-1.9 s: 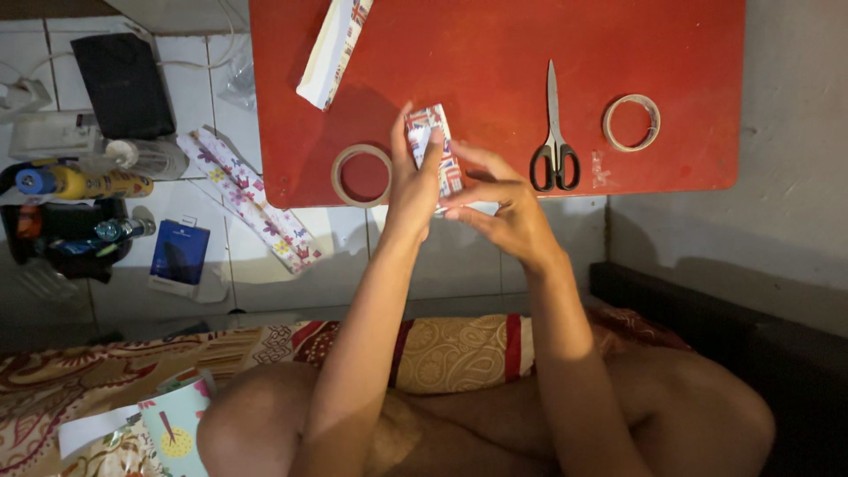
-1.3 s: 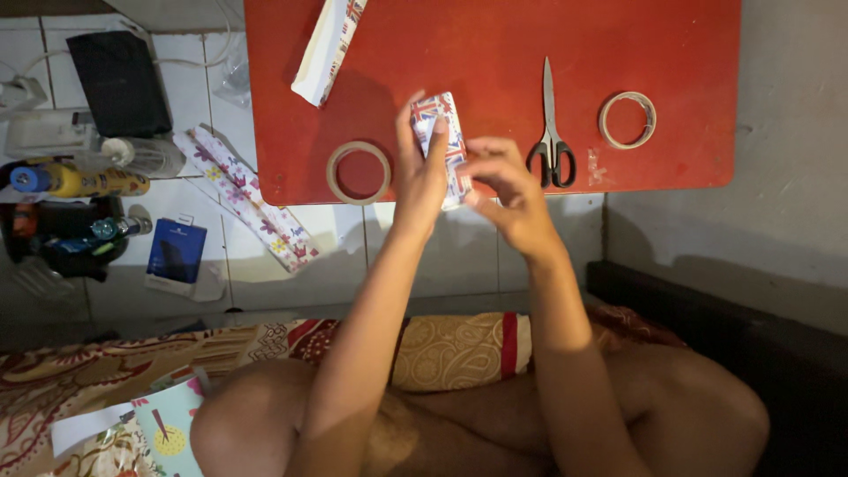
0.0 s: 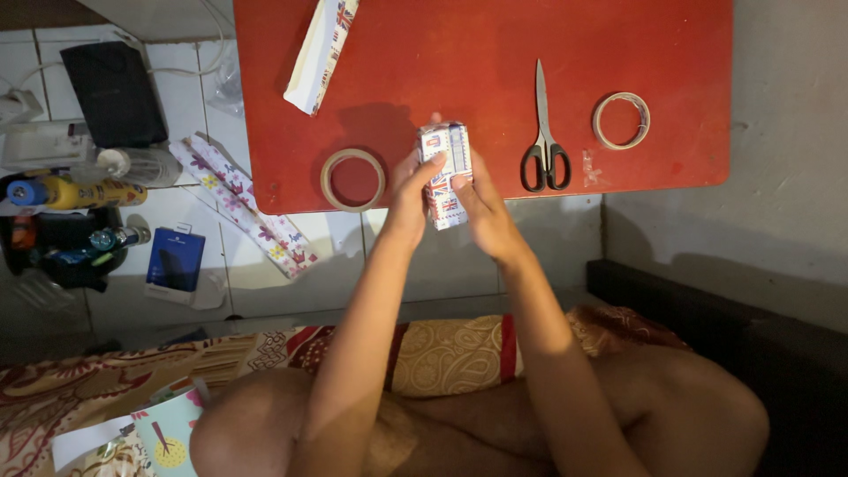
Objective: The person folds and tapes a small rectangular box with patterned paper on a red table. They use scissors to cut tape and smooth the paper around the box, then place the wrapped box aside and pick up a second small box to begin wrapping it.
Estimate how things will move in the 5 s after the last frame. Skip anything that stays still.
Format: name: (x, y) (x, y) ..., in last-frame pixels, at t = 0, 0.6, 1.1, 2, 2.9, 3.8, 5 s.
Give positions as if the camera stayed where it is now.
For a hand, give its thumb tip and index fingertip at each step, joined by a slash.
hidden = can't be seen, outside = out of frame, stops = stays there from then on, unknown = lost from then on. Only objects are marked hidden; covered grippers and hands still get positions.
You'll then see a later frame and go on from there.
box wrapped in Union Jack patterned paper: (447, 174) (456, 173) (476, 161) (450, 152) (440, 141) (441, 154) (476, 157)
left hand: (437, 158)/(449, 139) (425, 144)/(431, 106) (454, 155)/(456, 120) (458, 167)/(448, 144) (441, 151)/(423, 114) (445, 172)/(416, 116) (461, 169)/(456, 131)
right hand: (457, 178)/(456, 146) (487, 161)/(467, 142) (508, 142)/(489, 144) (468, 172)/(481, 140) (446, 180)/(461, 130) (445, 181)/(466, 132) (486, 160)/(492, 133)

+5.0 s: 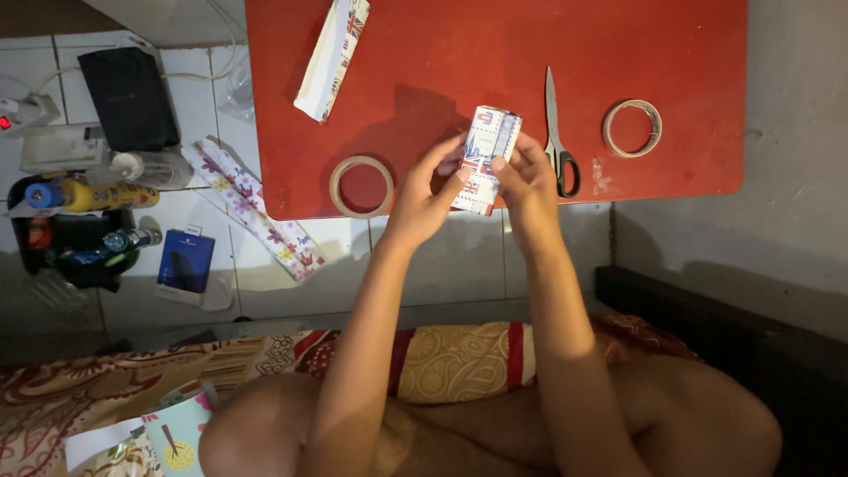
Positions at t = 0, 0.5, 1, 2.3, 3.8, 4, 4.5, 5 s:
box wrapped in Union Jack patterned paper: (485, 159) (468, 146) (486, 109) outside outside outside (619, 11) (675, 29)
left hand: (470, 171)/(466, 132) (456, 162)/(448, 138) (457, 124)/(458, 102) (410, 25)/outside (411, 13)/outside (417, 19)/outside (572, 57)/(580, 15) (616, 75)/(630, 30)
right hand: (495, 162)/(502, 134) (460, 199)/(488, 135) (465, 156)/(517, 108) (426, 31)/outside (414, 17)/outside (448, 26)/outside (575, 73)/(621, 44) (632, 80)/(677, 55)

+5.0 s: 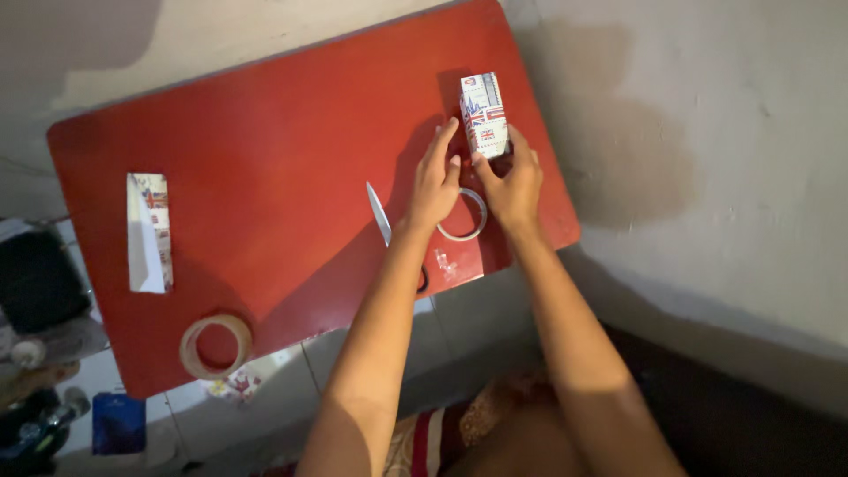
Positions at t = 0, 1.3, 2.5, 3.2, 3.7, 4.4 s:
box wrapped in Union Jack patterned paper: (484, 117) (513, 74) stops
folded strip of Union Jack patterned paper: (148, 233) (148, 233) (148, 233) (148, 233) (193, 198) (99, 302)
left hand: (460, 155)/(455, 115) (485, 131)/(496, 81) (392, 222)/(396, 198) (209, 286)/(180, 264) (204, 288)/(166, 255) (62, 391)/(3, 385)
right hand: (475, 157)/(507, 125) (501, 116)/(539, 87) (420, 200)/(429, 177) (227, 286)/(216, 262) (207, 283)/(191, 253) (79, 365)/(55, 336)

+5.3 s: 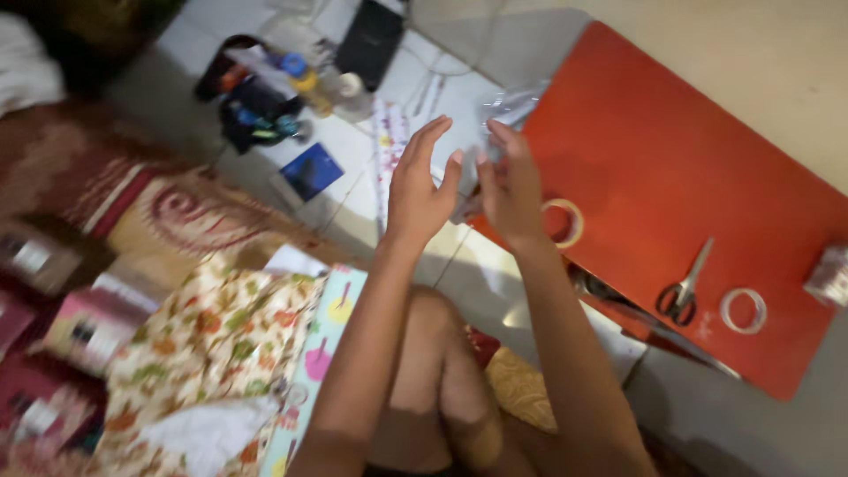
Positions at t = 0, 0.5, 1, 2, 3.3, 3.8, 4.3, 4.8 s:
small red box with flower print: (42, 417) (42, 417) (42, 417) (159, 399) (820, 217) (773, 222) (765, 223) (808, 227)
left hand: (456, 156)/(448, 120) (342, 247)/(309, 213) (235, 361)/(189, 348) (246, 352)/(160, 377) (743, 258)/(747, 186) (707, 253)/(720, 196) (698, 250)/(708, 200) (679, 234)/(686, 210)
right hand: (482, 155)/(494, 120) (358, 242)/(346, 202) (265, 357)/(235, 324) (237, 353)/(225, 307) (745, 232)/(798, 212) (714, 241)/(745, 230) (711, 239)/(740, 230) (723, 228)/(750, 221)

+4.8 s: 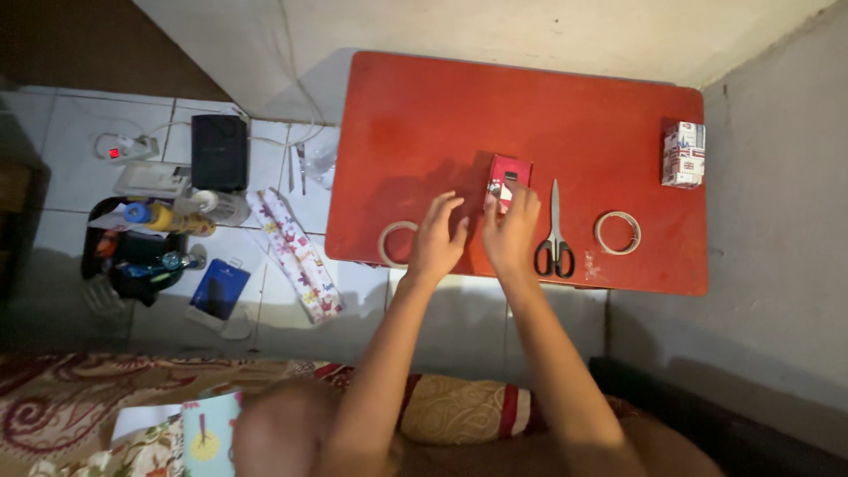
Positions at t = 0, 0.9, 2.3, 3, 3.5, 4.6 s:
small red box with flower print: (509, 183) (449, 331) (449, 331) (449, 331) hidden hidden
cream floral wrapping paper sheet: outside outside outside (210, 291) (450, 113) (532, 120)
left hand: (465, 220)/(457, 196) (258, 339)/(229, 319) outside (369, 260)/(333, 237) (546, 218)/(538, 169) (530, 219)/(537, 193)
right hand: (490, 198)/(506, 181) (258, 314)/(250, 298) (159, 389)/(160, 383) (418, 175)/(423, 173) (634, 177)/(634, 182) (576, 194)/(581, 189)

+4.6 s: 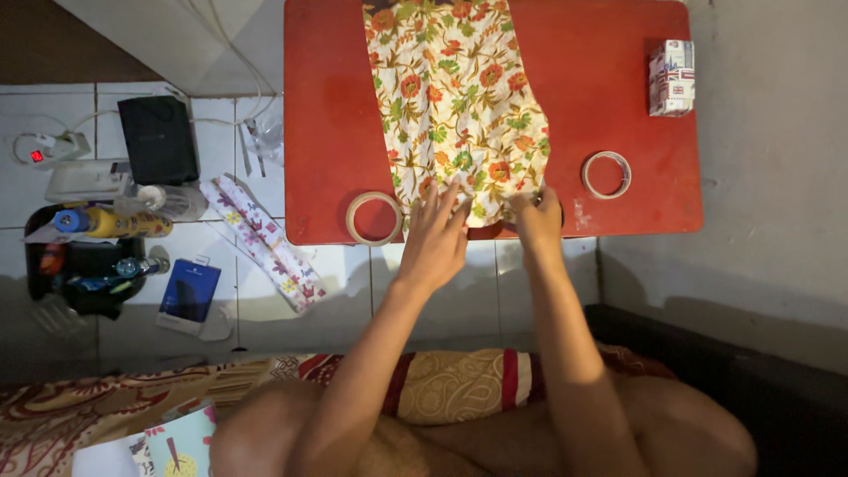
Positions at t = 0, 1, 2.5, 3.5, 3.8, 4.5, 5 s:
cream floral wrapping paper sheet: (457, 109) (469, 127) (474, 117) (473, 121) (466, 121) (464, 123) (472, 126)
left hand: (464, 231)/(467, 201) (419, 221)/(431, 183) (448, 223)/(447, 172) (454, 222)/(468, 177) (459, 223)/(461, 183) (428, 231)/(445, 188) (427, 231)/(443, 187)
right hand: (515, 193)/(523, 184) (514, 205)/(520, 197) (550, 170)/(532, 176) (491, 199)/(510, 161) (484, 226)/(480, 178) (493, 218)/(491, 180) (497, 221)/(488, 177)

